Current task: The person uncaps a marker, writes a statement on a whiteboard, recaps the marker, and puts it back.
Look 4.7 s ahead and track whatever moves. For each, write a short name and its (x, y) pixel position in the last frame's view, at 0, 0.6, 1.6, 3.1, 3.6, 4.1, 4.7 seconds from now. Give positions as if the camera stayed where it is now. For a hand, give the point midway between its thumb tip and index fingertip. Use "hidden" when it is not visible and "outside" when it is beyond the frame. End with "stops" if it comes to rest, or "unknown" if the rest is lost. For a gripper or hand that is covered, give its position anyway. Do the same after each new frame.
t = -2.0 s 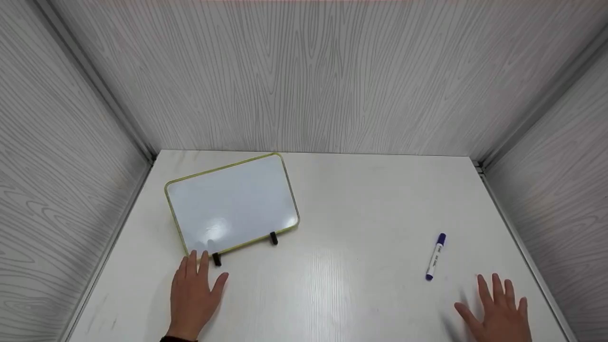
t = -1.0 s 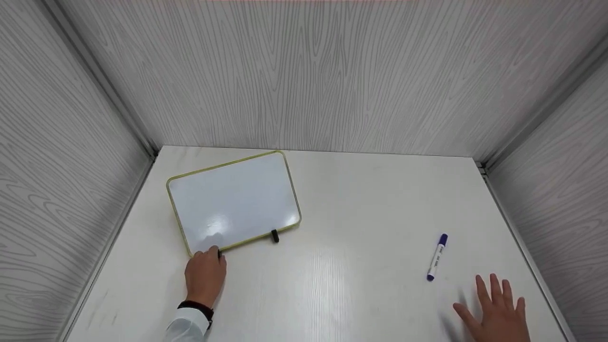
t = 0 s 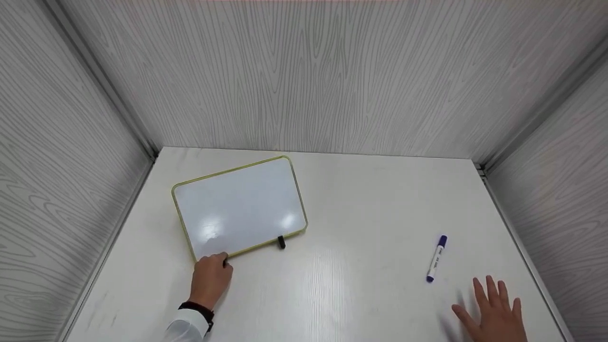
small yellow-framed whiteboard: (240, 209) (256, 215) (281, 226) (313, 239) (326, 244) (335, 249) (346, 256)
left hand: (226, 261) (235, 265) (252, 274) (277, 286) (286, 292) (293, 297) (304, 304)

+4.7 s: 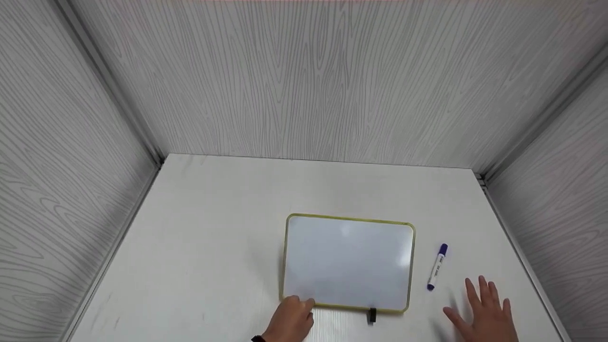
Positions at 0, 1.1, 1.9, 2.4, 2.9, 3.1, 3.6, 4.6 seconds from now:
white and blue marker: (437, 268) (437, 266) (447, 271) (452, 271) (451, 274) (447, 278) (422, 290) (365, 315)
blue marker cap: (443, 249) (443, 249) (449, 250) (454, 249) (451, 250) (446, 255) (406, 273) (346, 311)
left hand: (305, 311) (309, 312) (308, 312) (310, 313) (311, 313) (312, 313) (315, 310) (336, 313)
right hand: (451, 289) (430, 257) (442, 265) (445, 265) (445, 268) (442, 272) (415, 283) (362, 312)

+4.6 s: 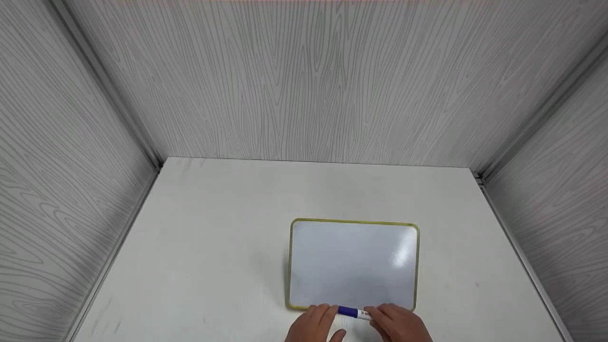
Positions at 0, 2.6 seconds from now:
left hand: (338, 313) (346, 337)
right hand: (363, 312) (343, 341)

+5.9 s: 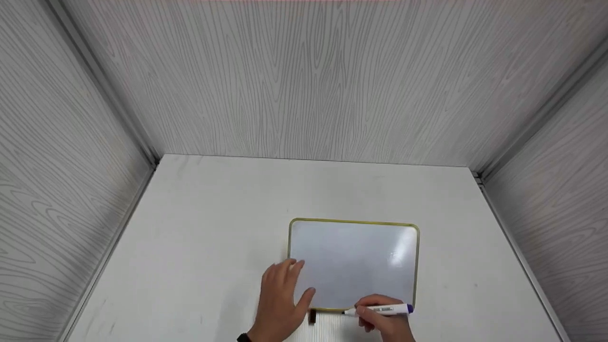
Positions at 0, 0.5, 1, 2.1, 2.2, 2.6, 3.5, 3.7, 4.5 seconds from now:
white and blue marker: (380, 311) (355, 292) (333, 283) (317, 263) (317, 262) (314, 261) (315, 275) (315, 280) (314, 287)
left hand: (305, 271) (289, 251) (284, 245) (288, 252) stops
right hand: (351, 301) (329, 281) (316, 270) (302, 253) (302, 253) (300, 252) (300, 266) (300, 271) (300, 278)

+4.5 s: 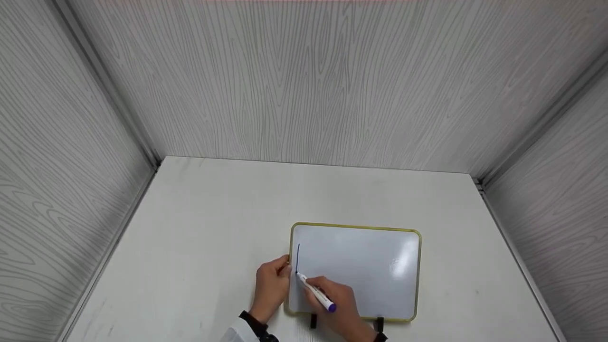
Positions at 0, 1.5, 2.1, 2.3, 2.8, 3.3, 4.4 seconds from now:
white and blue marker: (315, 292) (324, 279) (325, 268) (324, 268) (324, 276) (322, 288) (328, 289)
right hand: (302, 282) (309, 269) (312, 258) (311, 256) (310, 265) (308, 278) (315, 278)

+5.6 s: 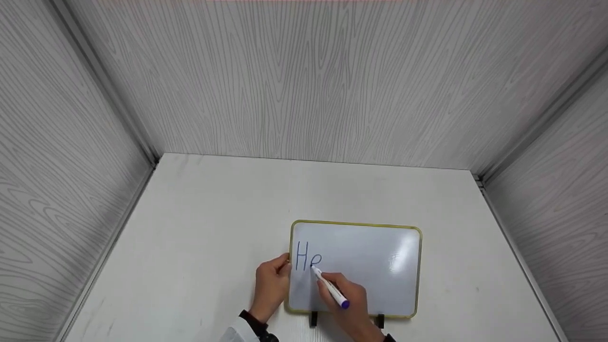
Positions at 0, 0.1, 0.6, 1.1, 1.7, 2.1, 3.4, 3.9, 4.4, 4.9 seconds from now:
white and blue marker: (330, 287) (330, 289) (338, 290) (345, 286) (352, 267) (351, 264) (351, 292) (363, 277) (363, 265) (362, 270)
right hand: (315, 275) (316, 277) (323, 280) (331, 275) (338, 255) (336, 253) (336, 281) (347, 264) (348, 254) (347, 259)

